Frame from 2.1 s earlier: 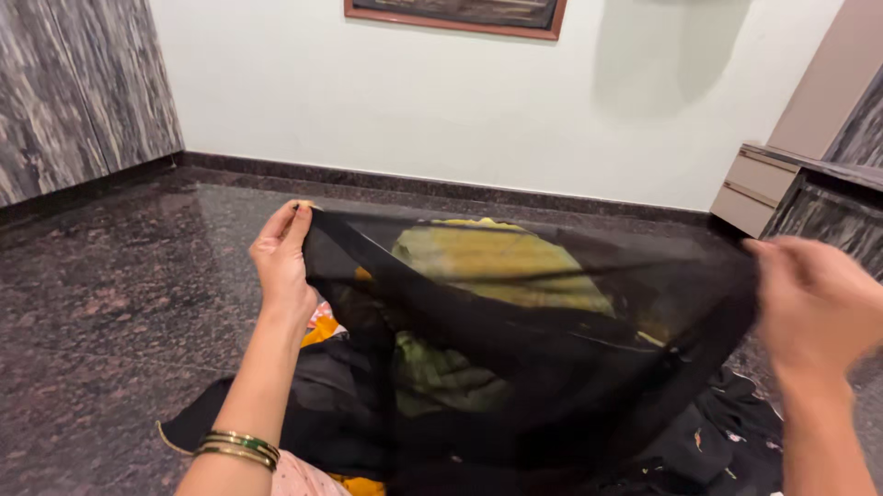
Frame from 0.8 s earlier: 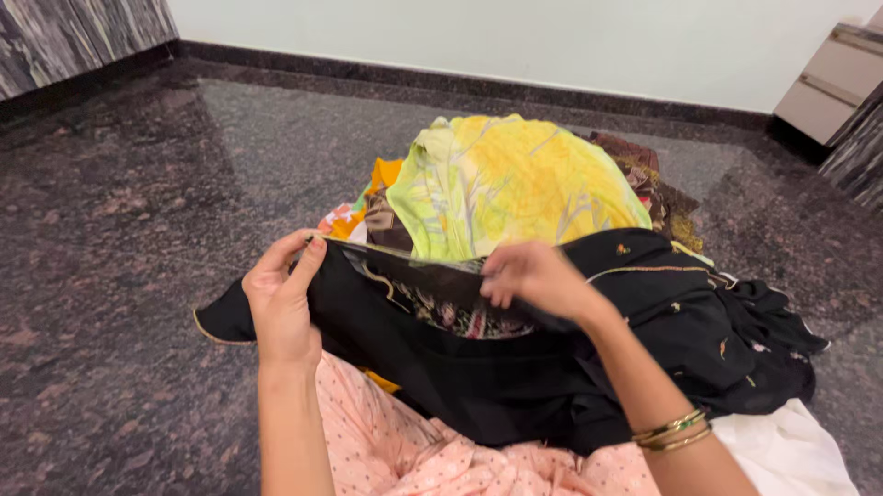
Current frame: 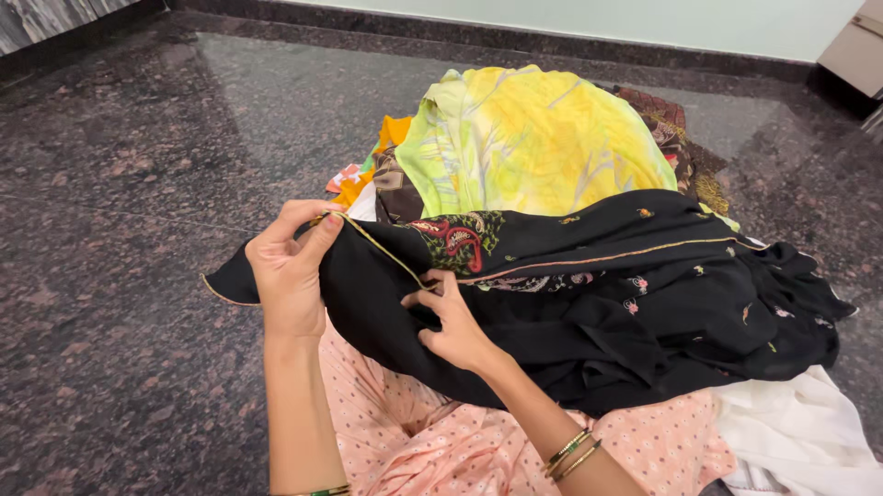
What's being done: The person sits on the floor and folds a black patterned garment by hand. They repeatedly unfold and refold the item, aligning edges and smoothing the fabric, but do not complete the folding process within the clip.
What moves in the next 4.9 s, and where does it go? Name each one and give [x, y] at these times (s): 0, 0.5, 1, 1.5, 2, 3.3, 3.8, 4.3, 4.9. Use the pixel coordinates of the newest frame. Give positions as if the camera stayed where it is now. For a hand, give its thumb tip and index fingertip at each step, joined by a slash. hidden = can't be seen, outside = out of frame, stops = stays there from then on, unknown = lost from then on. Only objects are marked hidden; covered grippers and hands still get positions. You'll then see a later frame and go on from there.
left hand: [340, 220]/[337, 210] [274, 200]/[272, 191] [282, 205]/[278, 195] [271, 212]/[268, 201] [269, 223]/[263, 213] [409, 213]/[413, 211] [354, 200]/[360, 197] [360, 205]/[366, 199] [349, 204]/[356, 197]
right hand: [424, 338]/[408, 308] [530, 326]/[543, 319] [582, 292]/[585, 292] [591, 285]/[600, 286] [596, 286]/[594, 272] [565, 262]/[564, 240] [534, 298]/[526, 292] [431, 325]/[449, 304] [431, 329]/[445, 305]

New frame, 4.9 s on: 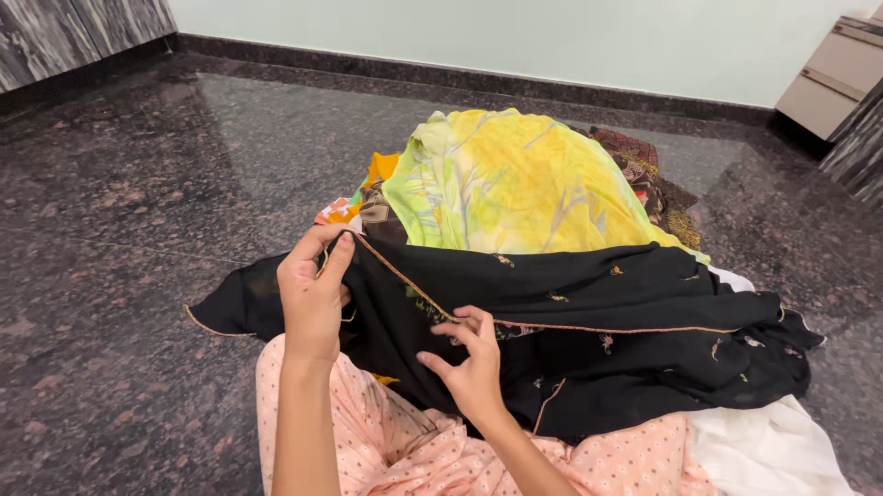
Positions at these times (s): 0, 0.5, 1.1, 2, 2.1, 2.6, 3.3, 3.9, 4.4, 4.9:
black embroidered garment with gold trim: [524, 333] [524, 337] [513, 338] [496, 340] [503, 337] [507, 339] [514, 363] [506, 318] [481, 302] [487, 325]
left hand: [346, 238]/[353, 231] [338, 237]/[343, 235] [338, 235]/[342, 232] [184, 238]/[188, 234] [189, 236]/[199, 237] [207, 244]/[212, 242] [519, 307]/[525, 292] [491, 164]/[488, 161] [187, 128]/[190, 128] [231, 194]/[230, 190]
right hand: [421, 359]/[435, 335] [419, 356]/[432, 349] [516, 349]/[520, 340] [591, 305]/[591, 303] [584, 296]/[583, 292] [573, 291]/[580, 276] [523, 296]/[516, 298] [535, 287]/[555, 273] [703, 257]/[698, 246] [694, 335]/[685, 328]

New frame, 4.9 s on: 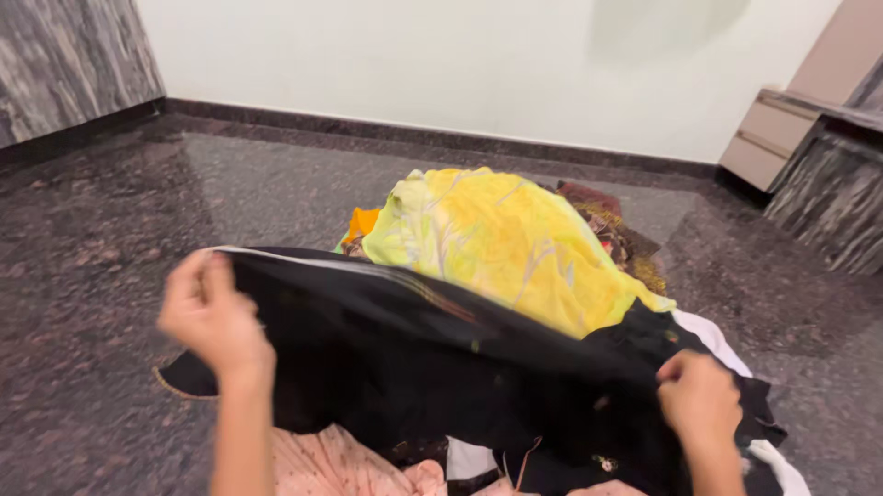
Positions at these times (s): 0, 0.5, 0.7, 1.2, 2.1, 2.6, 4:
black embroidered garment with gold trim: [469, 379] [518, 421] [517, 419] [509, 411] [506, 417] [493, 416] [489, 397]
left hand: [218, 257]/[217, 252] [245, 283]/[253, 277] [227, 291]/[235, 288] [212, 298]/[222, 295] [219, 301]/[228, 295] [207, 298]/[216, 295] [202, 305]/[206, 301]
right hand: [670, 381]/[662, 375] [439, 384]/[442, 370] [409, 394]/[415, 365] [402, 403]/[391, 371] [395, 472]/[413, 441] [480, 402]/[477, 394] [539, 364]/[539, 366]

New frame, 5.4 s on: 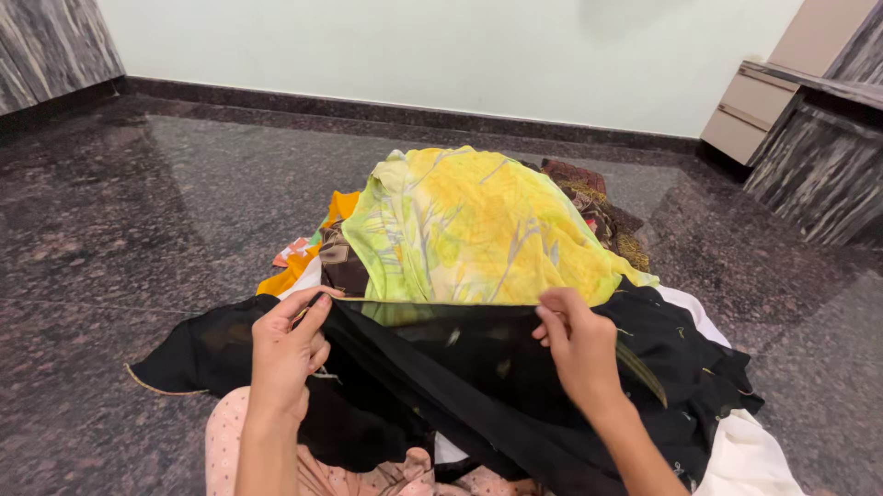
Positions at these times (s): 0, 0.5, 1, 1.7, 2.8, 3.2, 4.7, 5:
black embroidered garment with gold trim: [483, 390] [487, 398] [488, 404] [474, 392] [473, 396] [464, 383] [471, 387] [471, 392]
left hand: [325, 299]/[337, 294] [314, 297]/[324, 292] [297, 295]/[306, 290] [283, 302]/[293, 293] [432, 337]/[440, 336] [190, 313]/[188, 297] [234, 291]/[244, 285] [237, 290]/[244, 285]
right hand: [546, 315]/[548, 304] [469, 463]/[492, 439] [527, 403]/[530, 397] [561, 339]/[567, 333] [436, 332]/[438, 333] [506, 446]/[505, 408] [497, 405]/[503, 389] [555, 343]/[566, 333]

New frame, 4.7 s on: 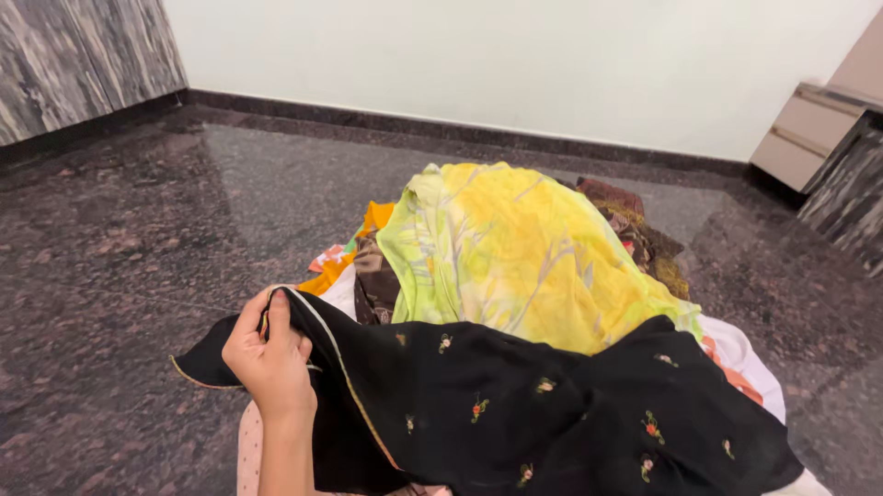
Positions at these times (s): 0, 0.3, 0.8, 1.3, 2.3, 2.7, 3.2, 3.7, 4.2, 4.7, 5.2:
black embroidered garment with gold trim: [504, 411] [503, 415] [508, 416] [500, 414] [502, 427] [502, 425] [504, 429] [501, 427] [503, 421] [508, 426] [491, 410]
left hand: [281, 296]/[290, 291] [284, 295]/[290, 291] [292, 300]/[292, 294] [278, 295]/[286, 291] [260, 303]/[268, 297] [256, 303]/[265, 299] [254, 302]/[266, 301] [240, 301]/[248, 298] [231, 301]/[239, 296] [445, 338]/[454, 324] [304, 231]/[314, 231]
right hand: [530, 431]/[536, 415] [594, 372]/[605, 362] [617, 367]/[633, 361] [467, 415]/[485, 405] [422, 441]/[413, 430] [381, 450]/[389, 435] [491, 407]/[494, 403] [518, 371]/[523, 368] [535, 376]/[537, 371] [477, 344]/[475, 347] outside/[508, 460]

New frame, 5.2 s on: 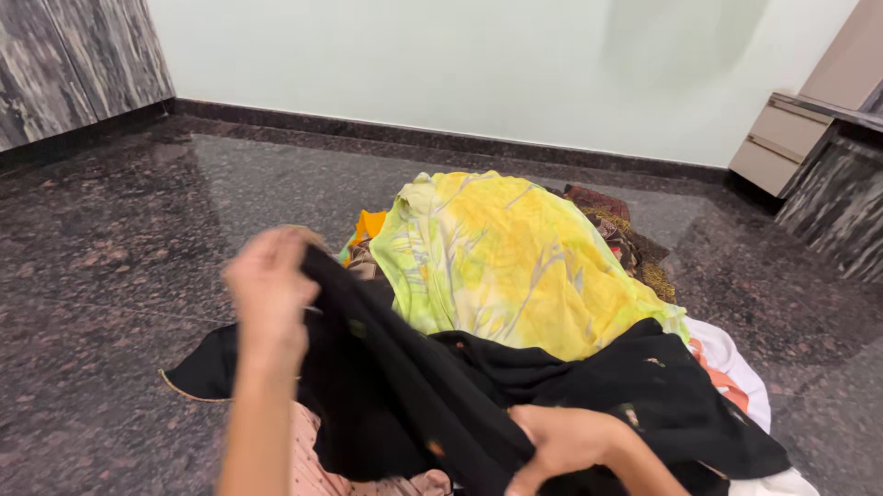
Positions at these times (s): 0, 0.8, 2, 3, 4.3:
black embroidered garment with gold trim: [483, 406] [484, 377] [480, 390] [475, 396] [484, 398]
left hand: [297, 236]/[307, 236] [278, 298]/[287, 293] [265, 308]/[273, 304] [256, 308]/[262, 304] [243, 309]/[253, 307]
right hand: outside/[500, 455] [559, 405]/[560, 382] [498, 398]/[508, 383] [535, 389]/[534, 381] [536, 400]/[529, 385]

